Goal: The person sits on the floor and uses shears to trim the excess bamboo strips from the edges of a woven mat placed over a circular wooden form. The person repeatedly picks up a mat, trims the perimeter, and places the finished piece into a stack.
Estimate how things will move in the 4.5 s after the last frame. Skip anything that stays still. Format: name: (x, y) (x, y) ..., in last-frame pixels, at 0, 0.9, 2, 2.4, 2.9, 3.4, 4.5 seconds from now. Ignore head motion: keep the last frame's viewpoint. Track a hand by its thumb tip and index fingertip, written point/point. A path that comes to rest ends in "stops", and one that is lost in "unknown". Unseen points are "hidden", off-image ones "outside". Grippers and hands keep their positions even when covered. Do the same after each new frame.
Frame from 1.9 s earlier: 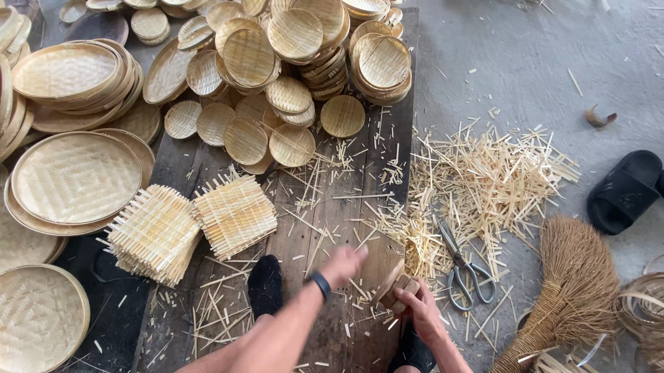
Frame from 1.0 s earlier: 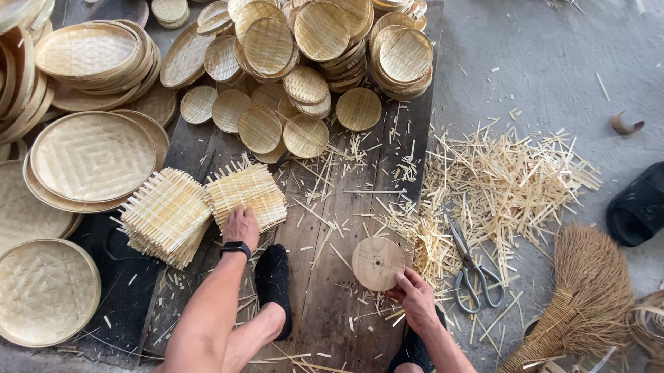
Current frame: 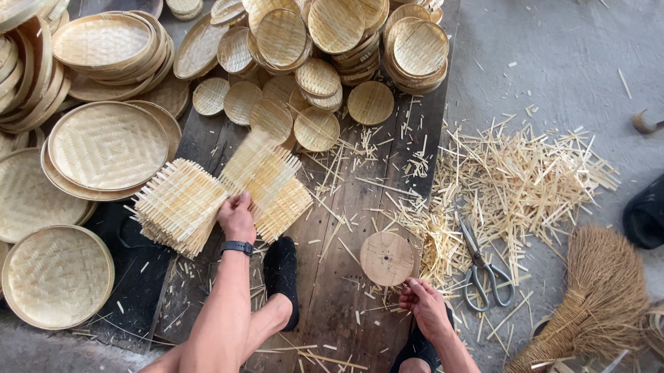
woven bamboo mat: (258, 174) (394, 259) (430, 249) stops
thin bamboo ring: hidden hidden hidden hidden hidden outside (468, 254)
left hand: (248, 193)/(247, 196) (365, 266)/(358, 258) (347, 252)/(339, 242) (347, 248)/(339, 238) (349, 247)/(342, 238) (359, 241)/(352, 231) (452, 238)/(472, 249)
right hand: (414, 280)/(406, 281) (412, 272)/(419, 269) outside outside outside outside (460, 296)/(474, 294)

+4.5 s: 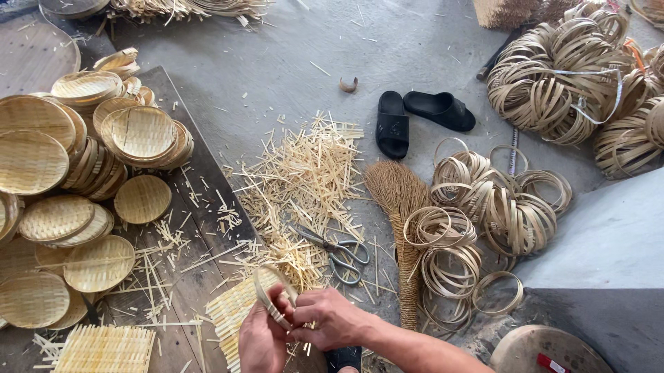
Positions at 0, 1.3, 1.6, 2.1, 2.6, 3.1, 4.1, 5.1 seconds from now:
thin bamboo ring: (276, 297) (262, 339) (255, 310) (251, 332) (251, 320) (266, 322) stops
left hand: (258, 295)/(281, 287) (237, 310)/(261, 338) (220, 302)/(243, 305) (211, 306)/(220, 326) (208, 307)/(216, 318) (241, 336)/(236, 330) (244, 337)/(238, 337) (250, 304)/(249, 296)
right hand: (292, 341)/(301, 327) (271, 337)/(268, 333) (264, 292)/(260, 290) (245, 287)/(263, 302) (262, 286)/(273, 300) (283, 305)/(287, 297) (284, 306)/(287, 298) (273, 347)/(279, 359)

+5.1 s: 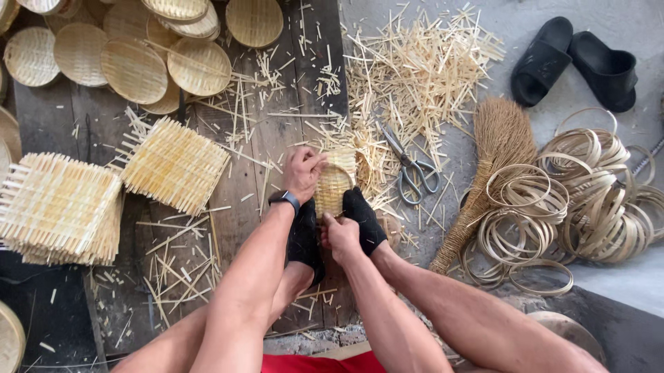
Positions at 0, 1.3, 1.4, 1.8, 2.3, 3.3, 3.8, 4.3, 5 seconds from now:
woven bamboo mat: (332, 182) (336, 188) (343, 174) (334, 195) (336, 173) (326, 155) (330, 158) (339, 162) (342, 160)
thin bamboo ring: (330, 189) (328, 183) (332, 163) (316, 198) (324, 191) (320, 171) (325, 175) (329, 180) (328, 181)
metal shears: (409, 168) (409, 168) (409, 168) (405, 174) (419, 213) (388, 202) (374, 182) stops
small wooden block: (390, 229) (390, 229) (390, 229) (308, 196) (323, 197) (314, 178) (320, 181) (326, 184) (323, 189)
left hand: (326, 163)/(326, 155) (327, 169)/(324, 155) (329, 174)/(328, 162) (324, 217)/(331, 197) (331, 203)/(322, 169) (332, 181)/(297, 162) (335, 185)/(308, 160) (333, 190)/(320, 160) (333, 200)/(320, 160)
right hand: (324, 211)/(324, 223) (441, 147)/(450, 155) (475, 152)/(490, 159) (411, 197)/(422, 184) (429, 226)/(428, 219) (381, 214)/(403, 201) (383, 188)/(396, 181) (380, 187)/(398, 175) (389, 184)/(397, 180)

